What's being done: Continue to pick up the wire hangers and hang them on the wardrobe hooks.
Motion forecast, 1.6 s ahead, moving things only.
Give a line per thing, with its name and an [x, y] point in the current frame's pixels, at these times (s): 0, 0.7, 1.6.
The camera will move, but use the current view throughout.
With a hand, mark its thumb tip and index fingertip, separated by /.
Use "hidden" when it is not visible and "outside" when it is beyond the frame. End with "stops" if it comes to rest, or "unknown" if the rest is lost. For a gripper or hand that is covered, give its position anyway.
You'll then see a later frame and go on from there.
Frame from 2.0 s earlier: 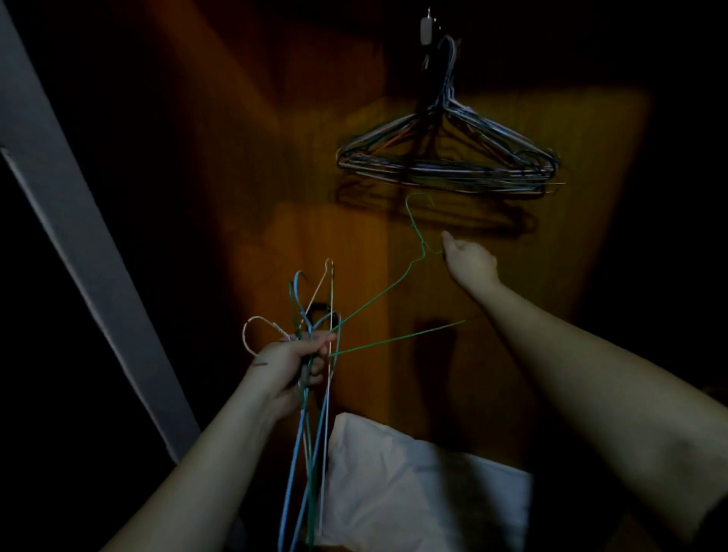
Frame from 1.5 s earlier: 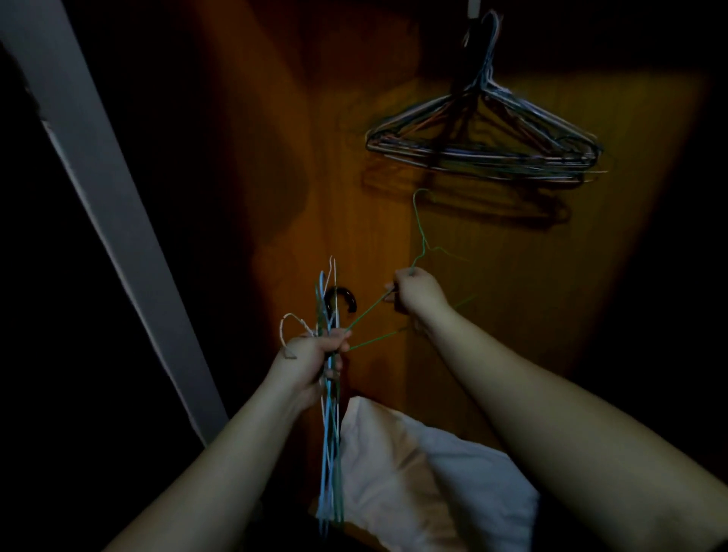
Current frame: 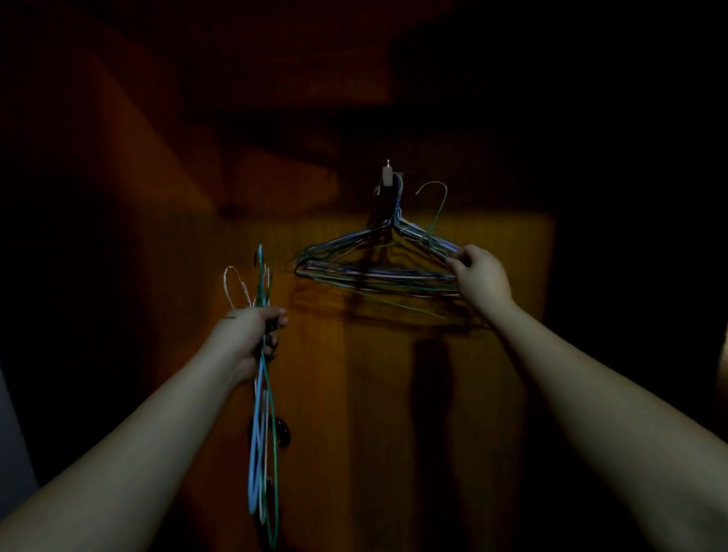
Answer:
thin green wire hanger: [427, 275] [397, 257] [400, 259]
light blue wire hanger: [258, 393] [266, 374] [266, 384]
green wire hanger: [270, 410] [280, 395] [278, 401]
white wire hanger: [264, 381] [274, 368] [274, 367]
left hand: [280, 312]/[286, 312] [285, 297]/[292, 297] [289, 301]/[298, 301]
right hand: [450, 256]/[452, 260] [413, 235]/[414, 236] [419, 233]/[425, 229]

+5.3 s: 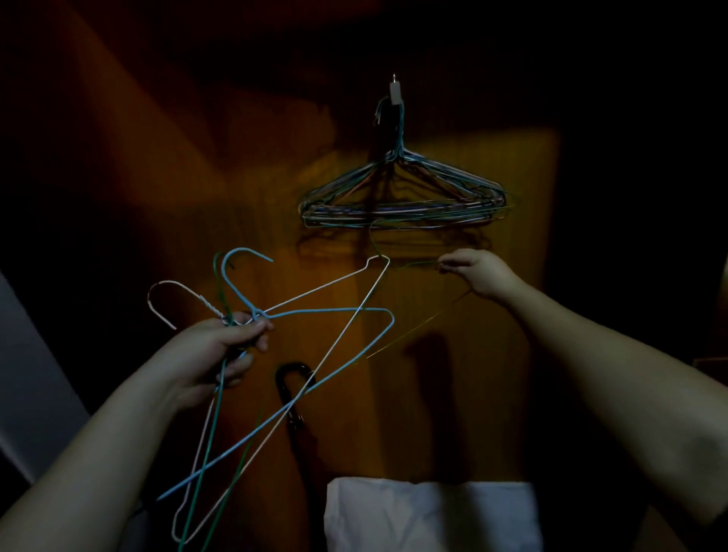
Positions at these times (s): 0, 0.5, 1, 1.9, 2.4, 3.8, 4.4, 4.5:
thin olive wire hanger: hidden hidden [393, 332] [387, 386] [379, 351] [437, 225] [442, 170] [437, 168]
light blue wire hanger: hidden hidden [284, 362] [271, 430] [279, 419] [279, 353] [281, 311] [281, 312]
green wire hanger: hidden hidden [237, 410] [284, 448] [288, 448] [291, 362] [297, 320] [298, 320]
white wire hanger: hidden hidden [272, 359] [280, 407] [286, 396] [282, 326] [285, 284] [284, 282]

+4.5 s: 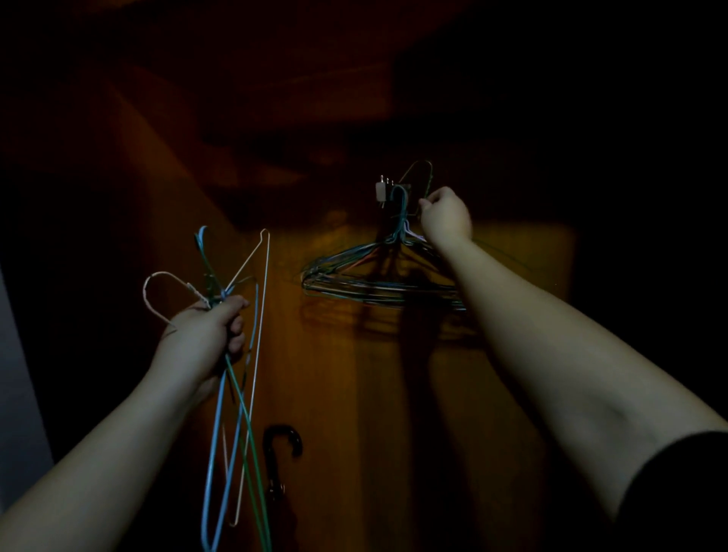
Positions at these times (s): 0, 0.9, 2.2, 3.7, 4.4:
thin olive wire hanger: [432, 256] [405, 274] hidden hidden hidden
light blue wire hanger: [227, 393] [221, 391] [207, 458] [316, 493] [419, 339]
green wire hanger: [243, 404] [233, 402] [203, 484] [193, 551] [212, 473]
white wire hanger: [239, 362] [232, 362] [231, 430] [209, 497] [232, 461]
left hand: [244, 295]/[250, 301] [237, 299]/[243, 303] [243, 375]/[255, 375] [218, 437]/[216, 477] [237, 395]/[241, 429]
right hand: [425, 197]/[429, 199] [395, 215]/[397, 221] [275, 358]/[275, 369] [321, 425]/[305, 451] [421, 276]/[424, 295]

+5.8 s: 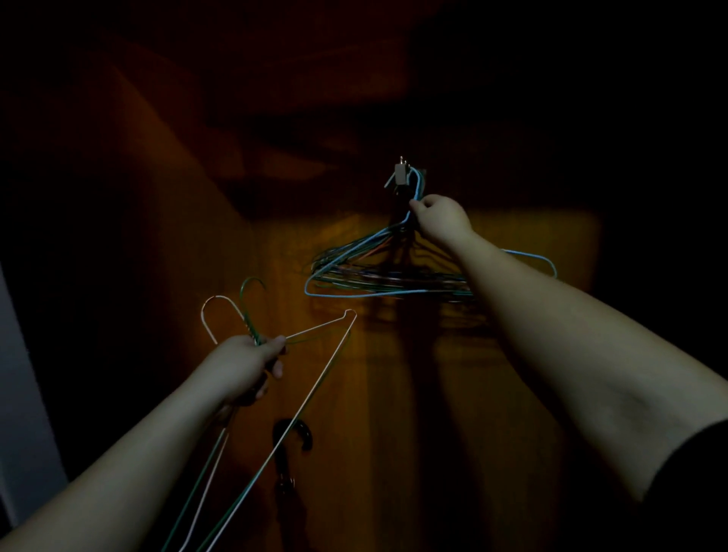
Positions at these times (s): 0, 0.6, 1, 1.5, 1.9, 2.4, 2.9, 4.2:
green wire hanger: [262, 404] [255, 409] [249, 427] [252, 448] [271, 447] [314, 458] [369, 426] [455, 253]
white wire hanger: [273, 398] [267, 402] [257, 421] [251, 442] [274, 439] [284, 447] [260, 434] [297, 380]
left hand: [284, 336]/[288, 355] [285, 336]/[291, 355] [281, 363]/[287, 362] [281, 385]/[297, 378] [288, 391]/[299, 383] [296, 387]/[302, 383] [272, 379]/[280, 385] [300, 324]/[298, 348]
right hand: [414, 198]/[414, 207] [414, 202]/[417, 210] [394, 214]/[399, 217] [293, 364]/[296, 371] [290, 369]/[292, 378] [289, 368]/[291, 382] [347, 348]/[340, 375] [451, 186]/[452, 195]

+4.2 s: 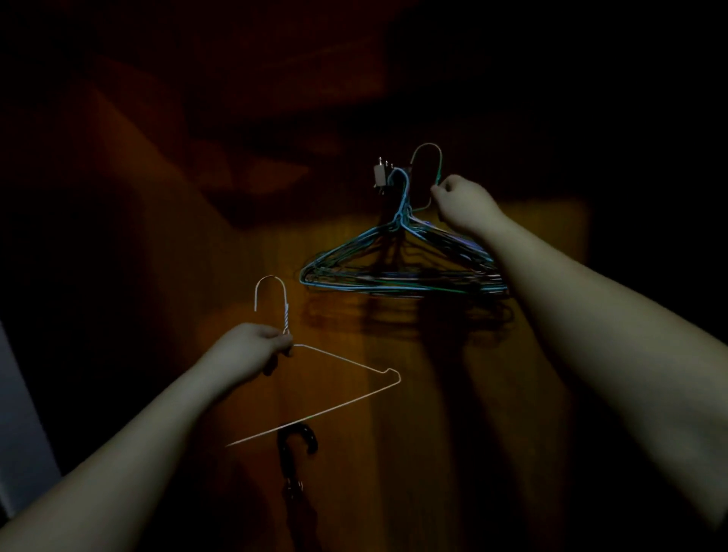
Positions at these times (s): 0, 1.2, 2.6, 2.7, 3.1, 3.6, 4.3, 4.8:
green wire hanger: [444, 250] [407, 267] stops
white wire hanger: [290, 387] [315, 374] [406, 317] [420, 300] [423, 247] [403, 248] [404, 247] [406, 260]
left hand: [290, 331]/[290, 356] [313, 320]/[311, 345] [380, 275]/[381, 286] [372, 273]/[374, 280] [339, 242]/[340, 244] [324, 244]/[321, 249] [323, 243]/[318, 250] [330, 260]/[324, 266]
right hand: [434, 184]/[437, 192] [401, 204]/[405, 213] [437, 286]/[437, 286] [456, 272]/[455, 273] [454, 212]/[456, 218] [429, 213]/[435, 218] [428, 217]/[436, 221] [430, 232]/[439, 235]

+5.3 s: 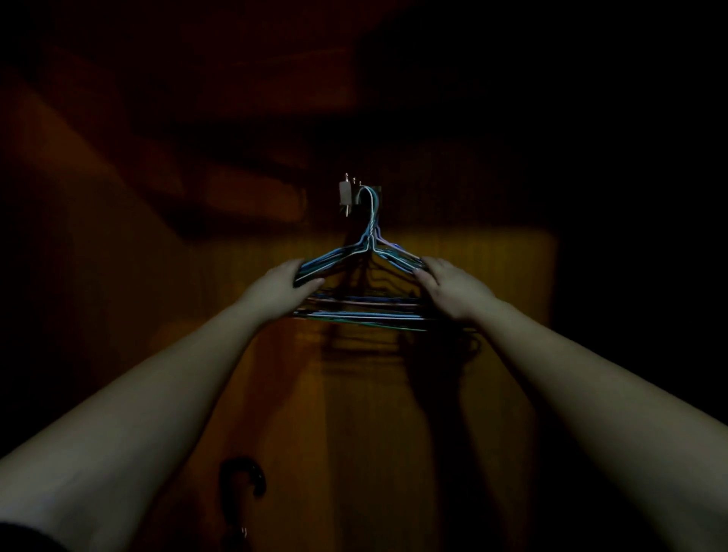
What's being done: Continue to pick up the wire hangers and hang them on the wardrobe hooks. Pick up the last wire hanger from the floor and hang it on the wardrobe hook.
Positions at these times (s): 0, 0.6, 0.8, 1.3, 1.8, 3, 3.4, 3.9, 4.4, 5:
left hand: [320, 278]/[306, 261] [311, 272]/[306, 261] [309, 272]/[303, 261] [318, 280]/[296, 252] [285, 371]/[279, 333] unknown
right hand: [415, 269]/[421, 256] [421, 268]/[422, 252] [420, 267]/[421, 249] [416, 273]/[418, 251] [420, 349]/[432, 340] unknown

